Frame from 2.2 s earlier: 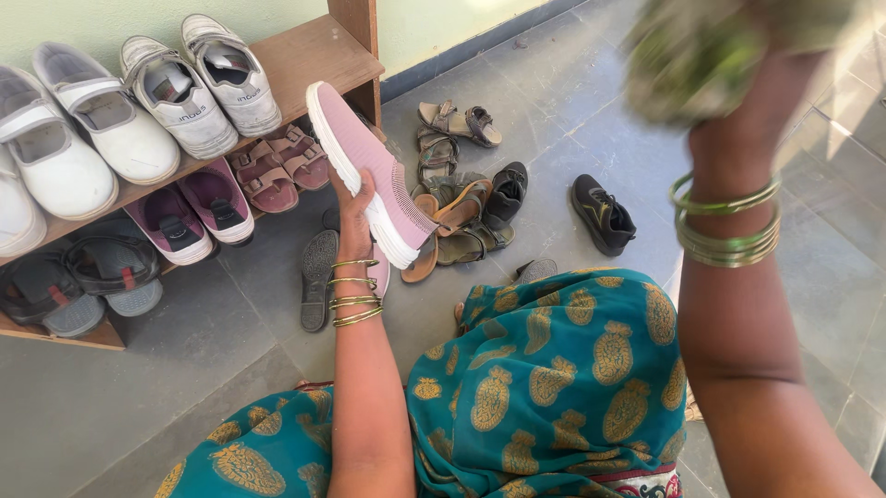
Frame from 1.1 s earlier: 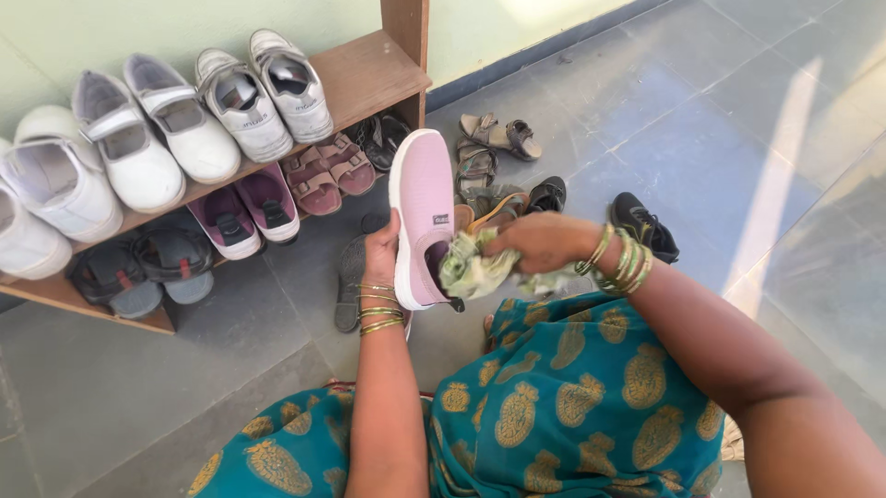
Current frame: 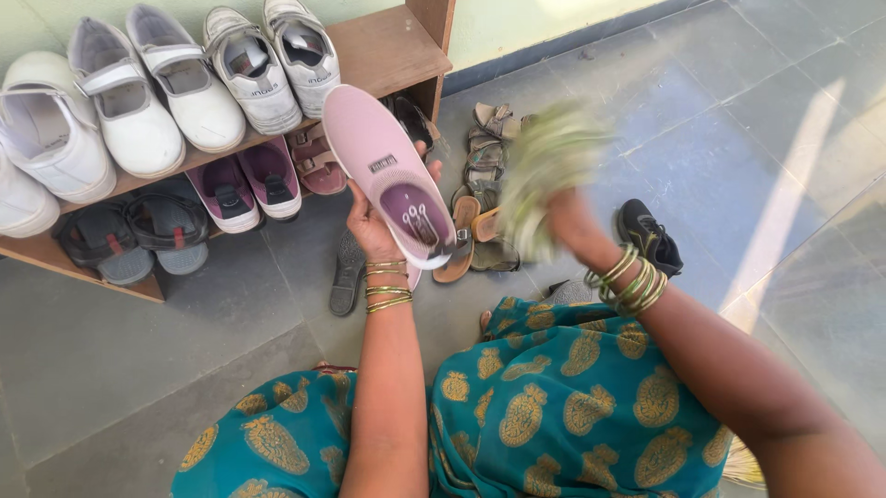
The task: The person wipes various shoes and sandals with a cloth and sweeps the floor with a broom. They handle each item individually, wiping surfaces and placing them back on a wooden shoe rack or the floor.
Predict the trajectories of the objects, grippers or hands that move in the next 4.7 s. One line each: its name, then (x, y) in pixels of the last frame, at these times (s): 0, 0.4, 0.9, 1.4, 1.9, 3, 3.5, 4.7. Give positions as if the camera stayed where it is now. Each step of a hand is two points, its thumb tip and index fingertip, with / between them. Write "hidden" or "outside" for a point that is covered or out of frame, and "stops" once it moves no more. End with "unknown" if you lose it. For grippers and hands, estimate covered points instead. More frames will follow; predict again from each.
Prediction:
green patterned cloth: (551, 173) (519, 203) (518, 163) (519, 155) (520, 153) (624, 13) (590, 38) (586, 55)
pink slip-on shoe: (388, 176) (404, 192) (389, 281) (394, 279) (394, 291) (424, 132) (330, 156) (303, 152)
pink slip-on shoe: (414, 275) (414, 275) (414, 275) (443, 231) (446, 264) (468, 138) (391, 143) (359, 128)
left hand: (346, 180)/(393, 144) (375, 187)/(400, 172) (434, 289)/(413, 279) (427, 296)/(403, 299) (422, 311)/(413, 305) (410, 183)/(413, 175) (365, 167)/(355, 169) (365, 154)/(317, 116)
right hand: (538, 192)/(531, 173) (543, 204)/(550, 172) (545, 187)/(543, 165) (543, 183)/(540, 160) (539, 177)/(535, 148) (623, 83)/(621, 66) (600, 99)/(594, 86) (601, 105)/(596, 91)

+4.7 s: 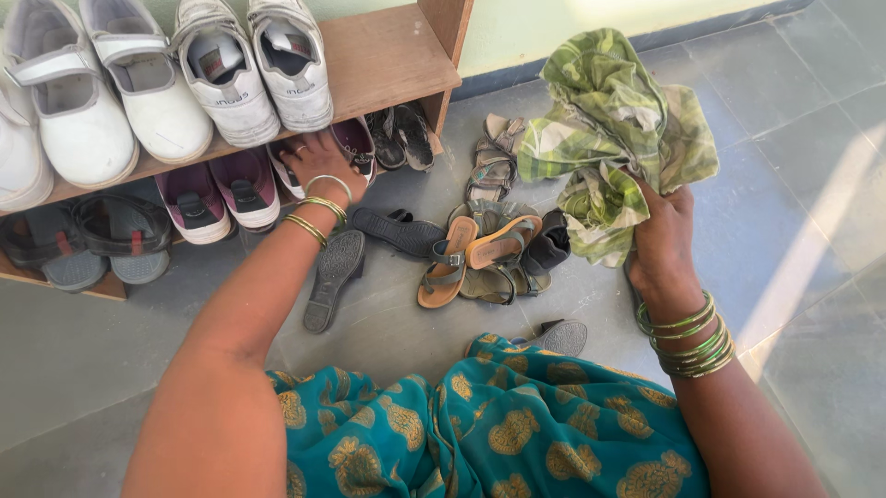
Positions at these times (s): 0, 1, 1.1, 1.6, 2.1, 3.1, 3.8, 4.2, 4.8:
green patterned cloth: (613, 138) (612, 138) (611, 142) (621, 173) (651, 449) (596, 391) (626, 359) stops
black lace-up sneaker: (548, 242) (548, 242) (548, 242) (548, 242) (548, 242) (548, 242) (530, 250) (432, 271) (417, 269)
black lace-up sneaker: (650, 296) (650, 296) (650, 296) (650, 296) (650, 296) (650, 296) (650, 296) (650, 296) (567, 260)
left hand: (361, 170)/(313, 125) (382, 173)/(362, 138) (395, 185)/(376, 158) (438, 195)/(407, 149) (302, 334)/(304, 334) (378, 295)/(378, 293) (439, 283)/(444, 280) (431, 272)/(439, 279) (409, 268)/(419, 271)
right hand: (626, 172)/(622, 153) (622, 171)/(624, 153) (617, 165)/(622, 145) (647, 141)/(651, 117) (660, 454)/(674, 444) (596, 390)/(609, 382) (514, 286)/(523, 274) (609, 303)/(645, 288) (549, 284)/(563, 282)

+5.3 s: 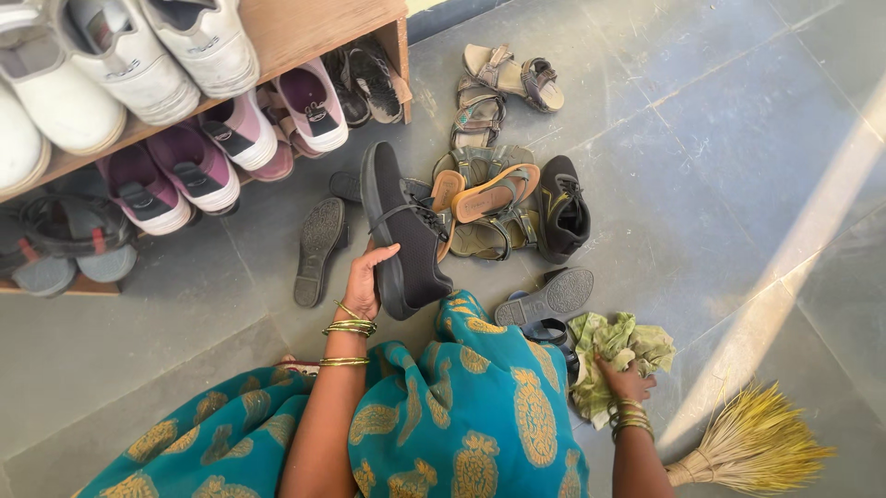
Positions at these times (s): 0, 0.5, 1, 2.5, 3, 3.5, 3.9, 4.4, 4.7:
green patterned cloth: (616, 357) (675, 271) (448, 449) outside (810, 288) (795, 319) (480, 358) (496, 322) (475, 308)
black lace-up sneaker: (404, 231) (392, 227) (382, 239) (325, 281) (335, 262) (353, 245) (369, 263) (369, 228) (370, 219)
left hand: (392, 249)/(400, 235) (392, 250)/(365, 214) (388, 257)/(358, 220) (285, 291)/(345, 243) (297, 263)/(355, 236) (320, 241)/(363, 237) (344, 245)/(371, 232) (347, 254)/(360, 246) (398, 259)/(354, 241)
right hand: (588, 351)/(636, 351) (689, 234)/(709, 208) (505, 326)/(473, 308) (474, 342)/(444, 311) (656, 165)/(725, 134) (762, 163)/(815, 148) (501, 329)/(488, 312) (546, 319)/(538, 286) (509, 278)/(503, 257)

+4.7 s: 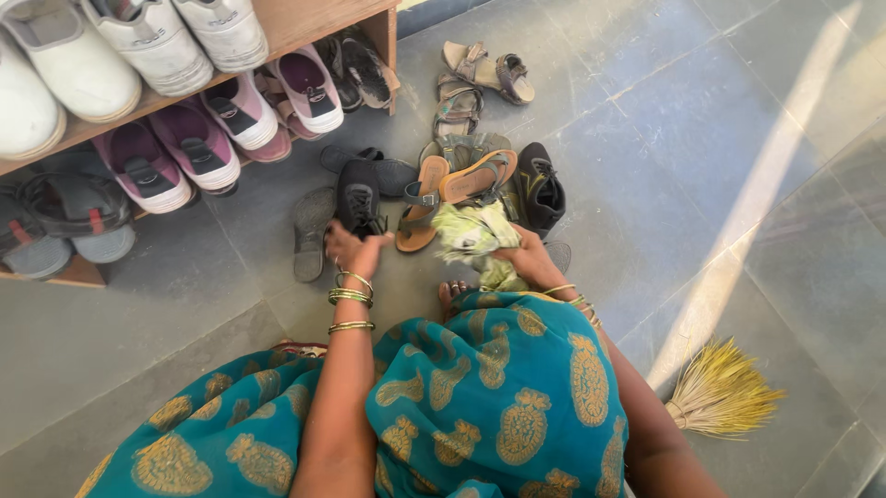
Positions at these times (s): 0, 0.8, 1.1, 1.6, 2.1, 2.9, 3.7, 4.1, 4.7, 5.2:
green patterned cloth: (478, 238) (461, 234) (516, 249) (507, 253) (781, 27) (682, 27) (451, 295) (627, 125) (615, 153) (509, 237)
black lace-up sneaker: (539, 190) (539, 190) (535, 188) (470, 175) (388, 217) (366, 243) (330, 235) (323, 225) (298, 237) (304, 253)
left hand: (386, 240)/(342, 224) (438, 206)/(456, 216) (414, 222)/(421, 221) (444, 208)/(433, 189) (394, 239)/(365, 192) (315, 239)/(360, 214) (275, 232)/(324, 198) (274, 229)/(305, 202) (261, 254)/(285, 220) (255, 250)/(285, 234)
right hand: (493, 249)/(487, 231) (468, 251)/(483, 202) (516, 242)/(543, 222) (536, 276)/(526, 237) (856, 24)/(883, 23) (611, 88)/(683, 74) (474, 213)/(468, 184) (570, 144)/(596, 133) (600, 159)/(621, 153) (495, 256)/(503, 234)

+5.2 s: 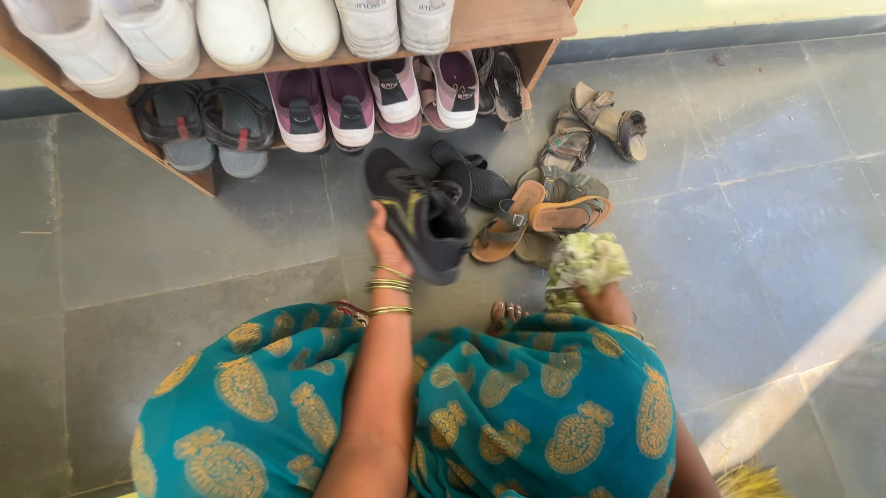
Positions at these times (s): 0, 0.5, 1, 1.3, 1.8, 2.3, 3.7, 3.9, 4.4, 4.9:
green patterned cloth: (584, 270) (541, 276) stops
black lace-up sneaker: (451, 183) (423, 197) (436, 204) (440, 229) (443, 227) (483, 230) outside outside outside outside
black lace-up sneaker: (417, 217) (367, 242) (408, 240) (407, 243) (413, 244) (450, 234) outside outside outside outside
left hand: (373, 200)/(400, 196) (329, 229)/(352, 231) (410, 244)/(381, 234) (400, 271)/(375, 257) (415, 279)/(380, 261) (404, 211)/(414, 223) (324, 132)/(339, 121) (322, 128)/(338, 117) (315, 127)/(332, 120) (322, 130)/(338, 122)
right hand: (574, 281)/(586, 264) (436, 269)/(429, 246) (445, 267)/(441, 251) (442, 290)/(447, 269) (430, 280)/(451, 272) (486, 252)/(493, 245) outside outside outside outside

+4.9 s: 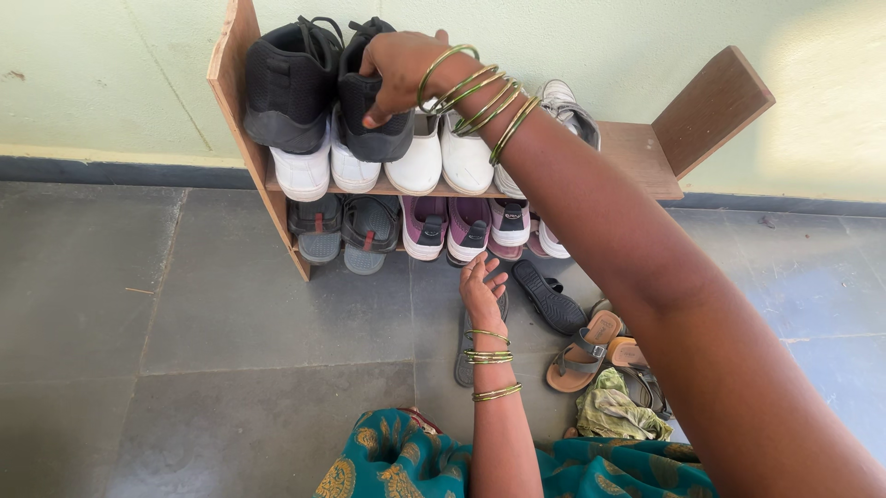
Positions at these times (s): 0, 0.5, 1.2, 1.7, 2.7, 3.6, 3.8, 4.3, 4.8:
green patterned cloth: (617, 408) (617, 408) (617, 408) (617, 408) (593, 411) (613, 352) (587, 337) (596, 355) (605, 378)
left hand: (477, 260)/(485, 253) (479, 262)/(487, 255) (489, 268)/(496, 262) (493, 288)/(495, 281) (557, 337)/(556, 336) (627, 373)/(616, 346) (597, 365)/(582, 333) (620, 356)/(628, 318) (607, 382)/(627, 351)
right hand: (370, 119)/(378, 93) (372, 127)/(367, 95) (411, 121)/(408, 69) (584, 259)/(580, 229) (580, 426)/(581, 399) (643, 351)/(645, 337) (643, 353)/(673, 316) (608, 400)/(584, 366) (660, 361)/(623, 335)

